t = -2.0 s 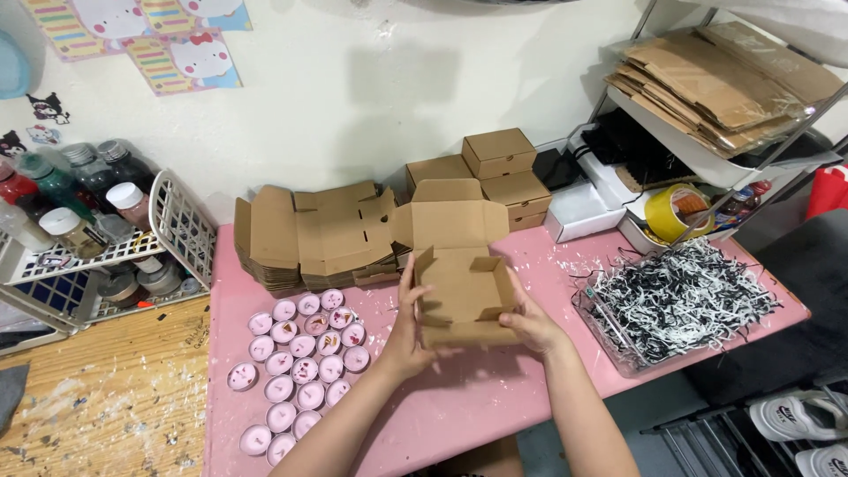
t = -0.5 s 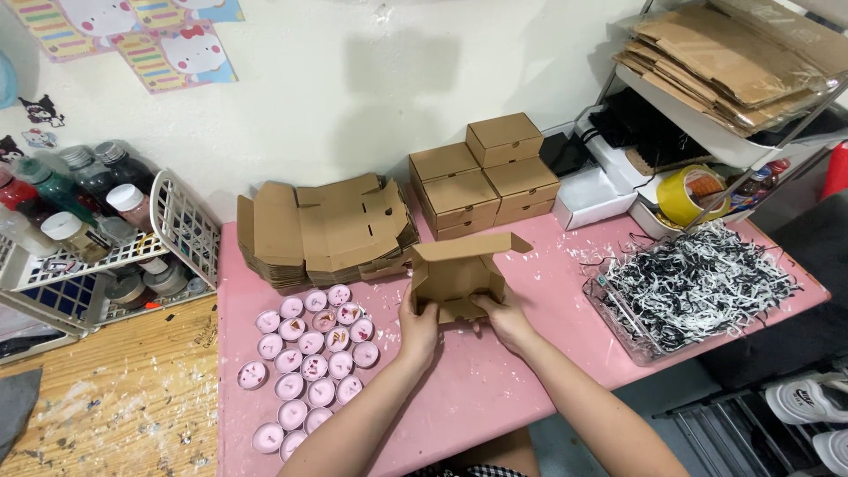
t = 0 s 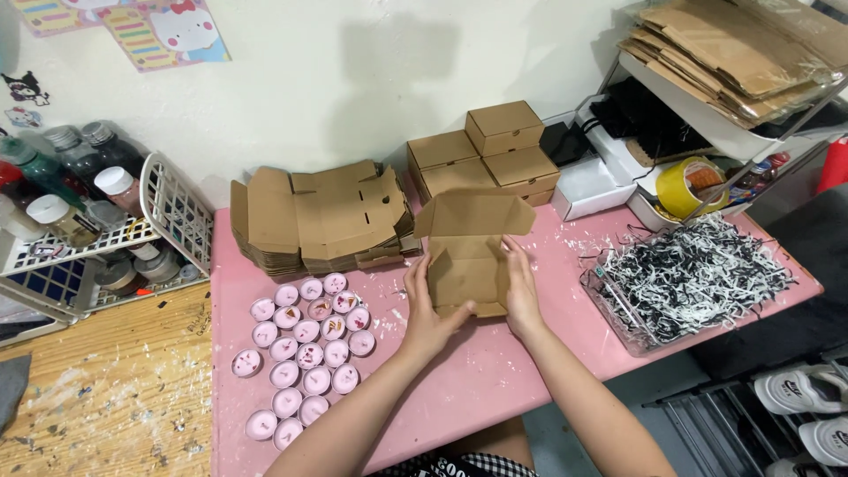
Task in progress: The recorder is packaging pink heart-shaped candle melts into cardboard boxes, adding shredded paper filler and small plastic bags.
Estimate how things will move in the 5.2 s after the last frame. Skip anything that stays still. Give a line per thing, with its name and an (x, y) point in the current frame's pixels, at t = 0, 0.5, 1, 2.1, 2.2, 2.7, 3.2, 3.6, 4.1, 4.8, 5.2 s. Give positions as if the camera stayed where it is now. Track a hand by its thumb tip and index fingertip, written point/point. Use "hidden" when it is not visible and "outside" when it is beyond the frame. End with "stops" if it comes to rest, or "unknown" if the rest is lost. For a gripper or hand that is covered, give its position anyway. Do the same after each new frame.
handful of black and white shredded paper: hidden hidden hidden hidden hidden hidden hidden (599, 254) (571, 197) (525, 224) (472, 216)
left hand: (473, 305)/(424, 254) (473, 304)/(427, 259) (475, 301)/(425, 256) (611, 294)/(616, 272) (618, 278)/(620, 245) (599, 263)/(606, 258) (587, 254)/(597, 254) (586, 242)/(592, 232) (552, 187)/(562, 171) (501, 213)/(519, 197) (454, 204)/(460, 187)
right hand: (514, 254)/(505, 238) (497, 254)/(496, 243) (518, 253)/(546, 226) (624, 291)/(639, 264) (621, 285)/(640, 255) (626, 285)/(631, 253) (619, 283)/(623, 266) (591, 277)/(604, 255) (599, 283)/(602, 276) (530, 275)/(560, 203) (681, 222)/(664, 228)

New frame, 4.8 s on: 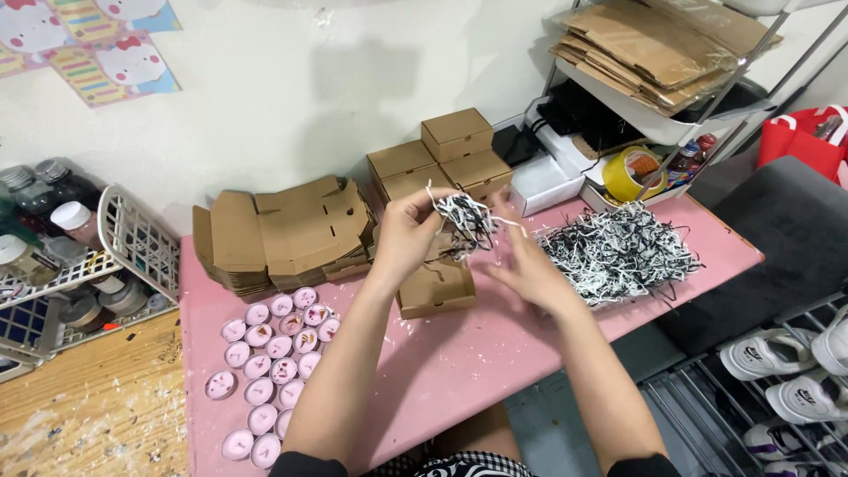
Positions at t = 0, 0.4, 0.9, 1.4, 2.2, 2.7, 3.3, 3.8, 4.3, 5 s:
handful of black and white shredded paper: (465, 220) (420, 218) (456, 244) (438, 274) (427, 284) (428, 285) (439, 289) stops
left hand: (444, 212)/(459, 195) (403, 208)/(407, 192) (440, 245)/(447, 226) (415, 275)/(423, 261) (406, 262)/(406, 245) (405, 266)/(418, 251) (390, 265)/(407, 251) (412, 262)/(430, 241) (409, 247)/(423, 232) (406, 273)/(403, 274)
right hand: (479, 268)/(498, 197) (617, 207)/(604, 214) (476, 277)/(496, 205) (459, 288)/(456, 277) (434, 287)/(424, 259) (434, 264)/(432, 259) (453, 282)/(442, 267) (476, 261)/(464, 241) (447, 283)/(445, 274) (464, 264)/(462, 255)

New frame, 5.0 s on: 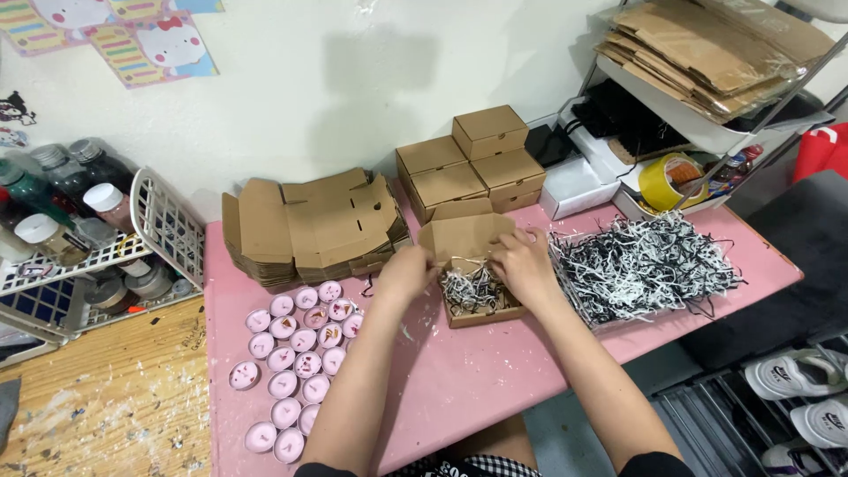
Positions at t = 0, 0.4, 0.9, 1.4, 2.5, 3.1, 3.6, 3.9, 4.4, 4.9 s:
small brown cardboard box: (480, 286) (480, 286) (480, 286) (471, 287) (460, 283) stops
left hand: (433, 270)/(430, 271) (489, 300)/(480, 289) (491, 312)/(482, 266) (478, 315)/(491, 281) (444, 272)/(452, 260) (431, 272)/(437, 264) (443, 266)/(441, 259) (459, 293)/(461, 275) (440, 277)/(444, 265) (438, 280)/(420, 275)
right hand: (493, 265)/(492, 256) (523, 246)/(516, 227) (494, 269)/(490, 256) (506, 273)/(486, 263) (457, 314)/(473, 264) (457, 317)/(478, 255) (458, 311)/(480, 255) (493, 269)/(491, 253) (567, 171)/(581, 155) (570, 176)/(577, 170)

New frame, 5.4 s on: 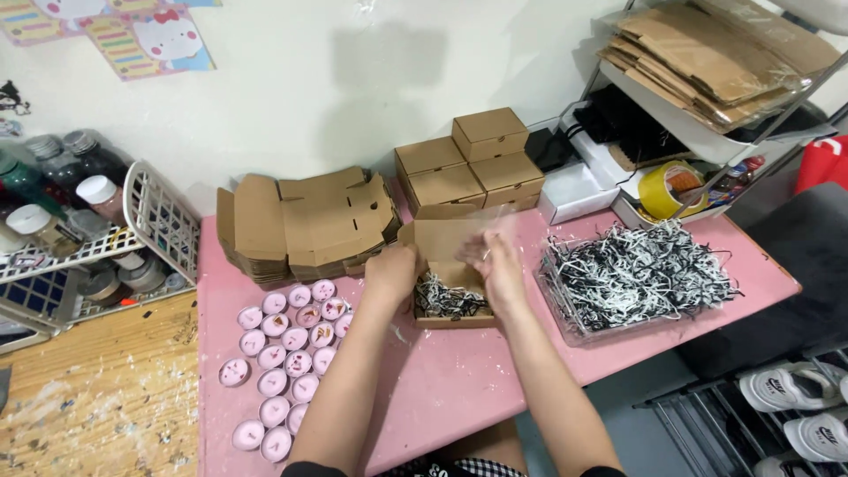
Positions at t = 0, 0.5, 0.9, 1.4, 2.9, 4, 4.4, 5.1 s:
small clear plastic bag: (482, 233) (450, 249) (443, 250) (442, 268) (423, 281) (420, 332) (348, 287) (359, 281)
pink tealight candle: (349, 348) (349, 348) (349, 348) (349, 348) (349, 348) (349, 348) (349, 348) (380, 322)
left hand: (418, 268)/(411, 260) (437, 253)/(429, 252) (443, 249)/(425, 249) (461, 258)/(440, 233) (438, 261)/(425, 244) (401, 280)/(401, 279) (332, 237)/(321, 233) (355, 258)/(346, 252)
right hand: (491, 236)/(484, 234) (482, 247)/(483, 246) (450, 277)/(465, 245) (454, 271)/(444, 262) (460, 268)/(458, 258) (427, 281)/(426, 278) (380, 346)/(383, 315) (383, 345)/(387, 312)

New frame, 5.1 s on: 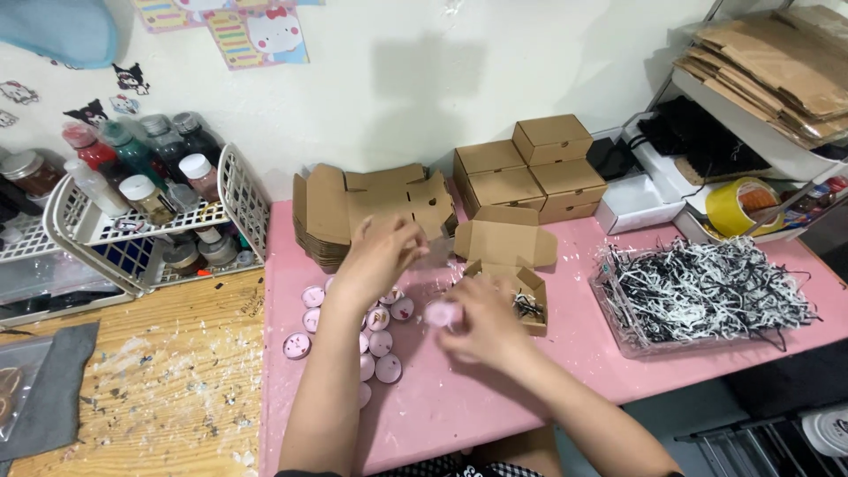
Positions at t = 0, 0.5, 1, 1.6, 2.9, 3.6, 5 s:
small brown cardboard box: (506, 294) (506, 294) (506, 294) (506, 294) (506, 294) (521, 303) (529, 298)
small clear plastic bag: (427, 272) (457, 301) (462, 304) (505, 259) (514, 299) (515, 305) (521, 303)
pink tealight candle: (441, 314) (474, 254) (471, 302) (517, 270) (524, 301) (529, 307) (518, 302)
left hand: (426, 250)/(417, 243) (461, 298)/(458, 290) (468, 288)/(463, 279) (473, 250)/(464, 246) (482, 289)/(473, 272) (464, 288)/(466, 282) (506, 274)/(500, 233)
right hand: (441, 337)/(447, 306) (489, 271)/(467, 238) (502, 278)/(473, 248) (538, 276)/(531, 268) (547, 290)/(550, 280) (553, 290)/(549, 279) (555, 290)/(553, 276)

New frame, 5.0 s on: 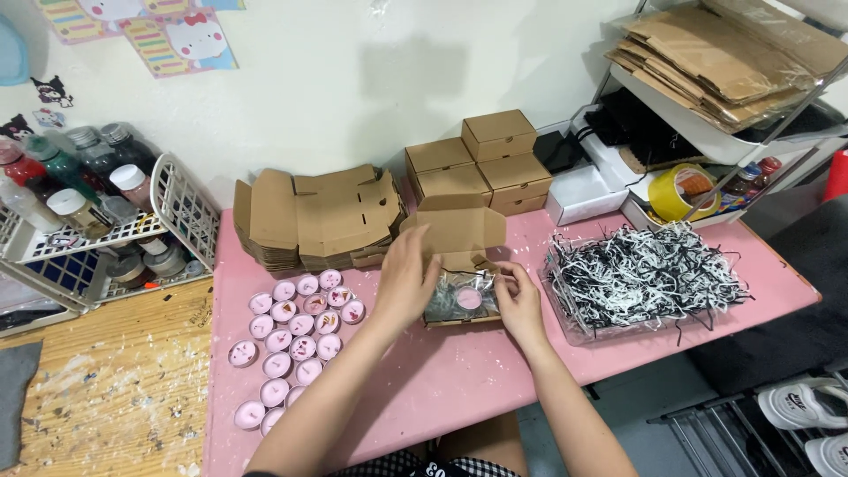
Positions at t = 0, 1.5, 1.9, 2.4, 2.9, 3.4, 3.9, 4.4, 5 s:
small brown cardboard box: (462, 289) (454, 287) (454, 285) (452, 286) (449, 283) (450, 268) (440, 172) (436, 140) (433, 140)
left hand: (442, 267)/(432, 227) (447, 318)/(405, 259) (450, 317)/(408, 260) (445, 308)/(408, 265) (433, 298)/(427, 281) (430, 304)/(417, 260) (421, 207)/(420, 187) (421, 171)/(416, 152) (431, 168)/(401, 146)
right hand: (497, 278)/(496, 265) (474, 302)/(484, 262) (464, 303)/(492, 251) (473, 289)/(480, 260) (468, 308)/(468, 287) (467, 300)/(486, 253) (466, 200)/(469, 180) (465, 173)/(461, 149) (465, 176)/(467, 137)

